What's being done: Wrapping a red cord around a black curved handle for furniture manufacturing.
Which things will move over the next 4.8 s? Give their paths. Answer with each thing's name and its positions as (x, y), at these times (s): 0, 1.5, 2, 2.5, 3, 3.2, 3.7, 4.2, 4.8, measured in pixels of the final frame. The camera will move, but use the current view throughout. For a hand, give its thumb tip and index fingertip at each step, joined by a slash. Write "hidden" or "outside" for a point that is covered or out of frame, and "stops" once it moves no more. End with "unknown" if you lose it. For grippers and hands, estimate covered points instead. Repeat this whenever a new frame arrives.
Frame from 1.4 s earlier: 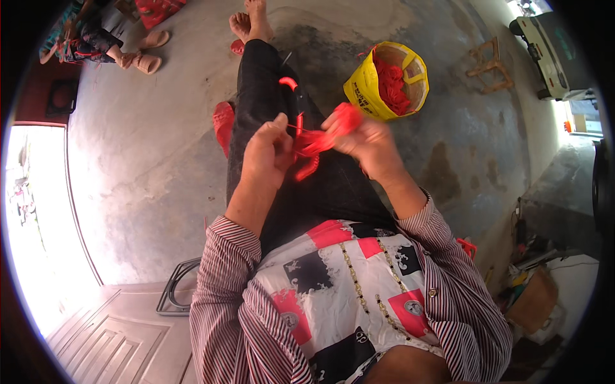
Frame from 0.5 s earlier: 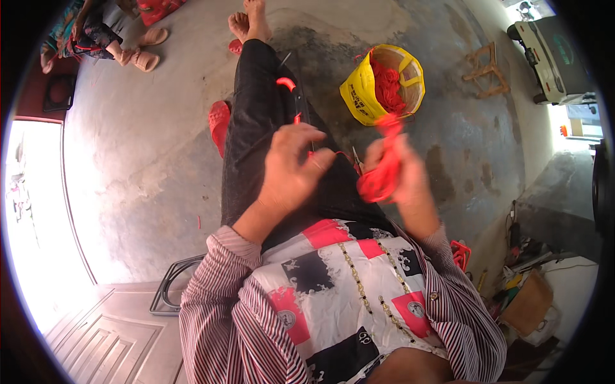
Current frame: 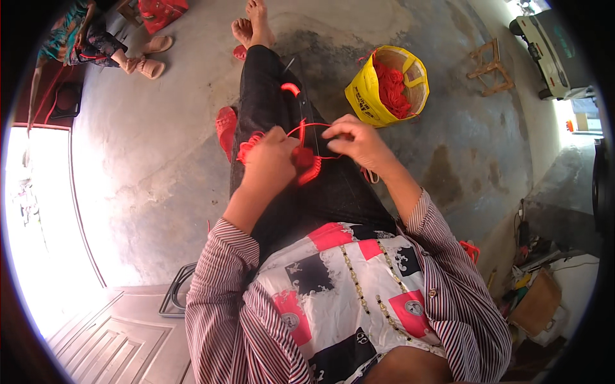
bundle of red cord: (274, 150) (387, 183) (354, 153) (342, 149) (365, 137) (364, 143) (403, 147) (285, 144) (435, 150)
left hand: (284, 156)/(294, 146) (316, 153)/(312, 131) (298, 138)/(298, 142) (310, 125)/(319, 140) (313, 145)/(313, 150) (310, 144)/(312, 149) (312, 148)/(310, 151) (282, 134)/(286, 121) (314, 150)/(317, 133)
right hand: (332, 143)/(327, 136) (369, 198)/(381, 188) (356, 159)/(347, 145) (346, 159)/(349, 129) (362, 135)/(350, 129) (354, 141)/(352, 146) (404, 133)/(396, 133) (347, 138)/(335, 137) (464, 142)/(457, 132)

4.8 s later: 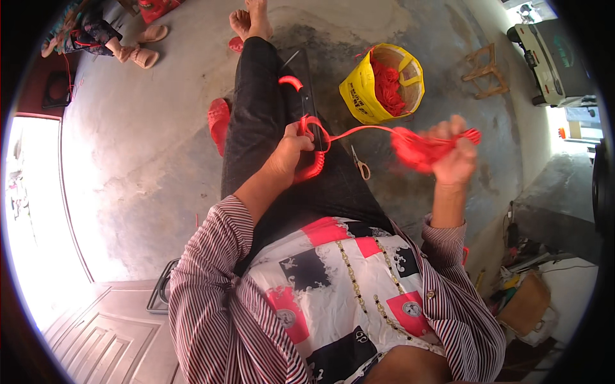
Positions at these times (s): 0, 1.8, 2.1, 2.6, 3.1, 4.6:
bundle of red cord: (432, 148) (322, 147) (464, 147) (471, 167) (346, 159) (354, 156)
left hand: (309, 144)/(312, 127) (311, 126)/(306, 141) (310, 133)/(313, 139) (310, 144)/(312, 142) (343, 157)/(350, 139) (310, 147)/(311, 130)
right hand: (461, 141)/(455, 131) (327, 151)/(328, 130) (490, 117)/(470, 126) (486, 147)/(469, 145) (362, 160)/(329, 166) (341, 144)/(339, 138)

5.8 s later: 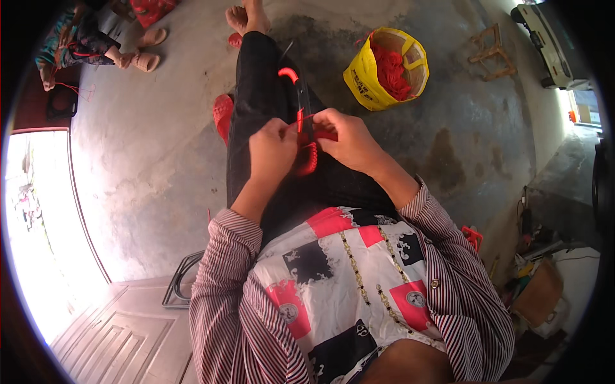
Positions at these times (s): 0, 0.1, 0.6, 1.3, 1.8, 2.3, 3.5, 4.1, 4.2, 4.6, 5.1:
bundle of red cord: (322, 135) (330, 137) (459, 139) (348, 167) (281, 145) (432, 158) (466, 129) (325, 133) (313, 134) (375, 120) (462, 133)
left hand: (292, 126)/(290, 135) (292, 125)/(287, 133) (310, 121)/(313, 131) (350, 154)/(351, 138) (298, 143)/(305, 128) (313, 137)/(310, 119) (320, 130)/(318, 123) (292, 122)/(289, 132) (297, 117)/(296, 131) (299, 118)/(301, 130) (308, 131)/(310, 128)
right hand: (319, 145)/(314, 124) (318, 147)/(316, 123) (480, 108)/(455, 98) (365, 126)/(341, 139) (322, 142)/(320, 131) (462, 135)/(461, 121) (464, 124)/(466, 99) (320, 142)/(317, 123) (314, 143)/(312, 126) (397, 109)/(384, 96) (477, 108)/(460, 105)

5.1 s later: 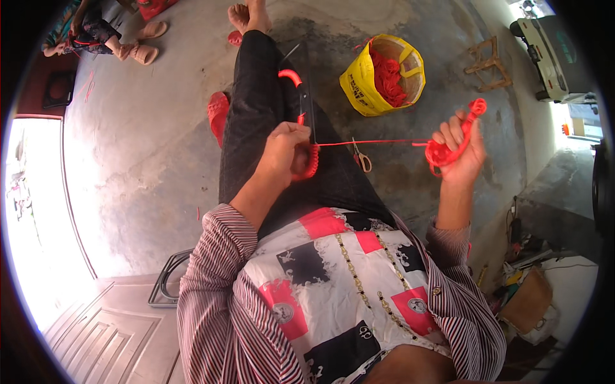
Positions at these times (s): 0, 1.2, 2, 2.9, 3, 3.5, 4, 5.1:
bundle of red cord: (456, 142) (322, 139) (337, 143) (238, 96) (245, 85) (323, 119) (416, 134) (331, 131)
black metal frame partly wrapped in red cord: (307, 110) (309, 87) (315, 93) stops
left hand: (304, 134)/(306, 131) (302, 88)/(308, 96) (314, 162)/(308, 149) (233, 76)/(239, 64) (242, 89)/(250, 77) (296, 120)/(293, 100) (304, 130)/(306, 109) (304, 121)/(303, 125)
right hand: (472, 118)/(455, 115) (308, 142)/(319, 144) (316, 138)/(321, 141) (370, 140)/(332, 144) (377, 123)/(353, 119) (347, 124)/(350, 116) (411, 113)/(410, 106) (335, 134)/(325, 119)

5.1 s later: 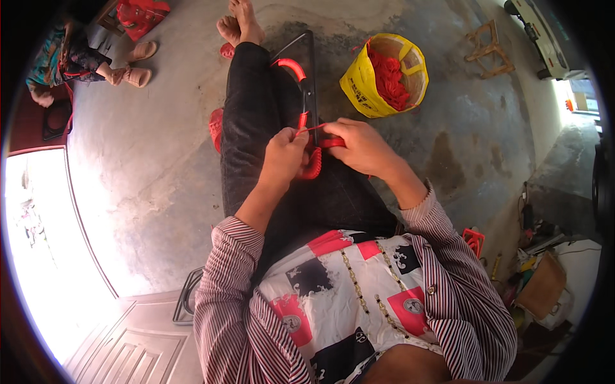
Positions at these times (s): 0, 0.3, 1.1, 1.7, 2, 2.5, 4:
bundle of red cord: (332, 144) (320, 145) (461, 154) (283, 141) (297, 138) (473, 162) (323, 140)
left hand: (303, 136)/(302, 140) (306, 127)/(303, 132) (302, 138)/(302, 136) (277, 130)/(282, 118) (299, 139)/(300, 126) (303, 143)/(301, 120) (293, 128)/(288, 134)
right hand: (336, 147)/(324, 133) (324, 150)/(322, 131) (473, 139)/(455, 136) (344, 126)/(334, 127) (321, 142)/(323, 132) (486, 137)/(472, 127) (317, 143)/(314, 127)

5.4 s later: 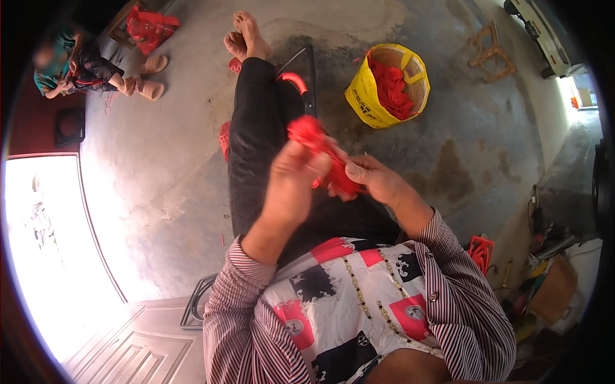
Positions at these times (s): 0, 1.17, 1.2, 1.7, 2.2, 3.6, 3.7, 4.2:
bundle of red cord: (325, 156) (396, 150) (371, 156) (364, 163) (328, 149) (359, 179) (357, 184) (272, 156)
left hand: (329, 160)/(333, 149) (313, 152)/(314, 132) (313, 152)/(314, 132) (311, 151)/(304, 125) (302, 141)/(305, 150) (338, 177)/(339, 168) (348, 185)/(349, 173) (291, 153)/(295, 142)
right hand: (352, 157)/(335, 172) (388, 124)/(377, 121) (371, 133)/(363, 129) (355, 163)/(347, 146) (332, 157)/(322, 143) (366, 166)/(352, 179) (355, 169)/(339, 179) (328, 147)/(324, 137)

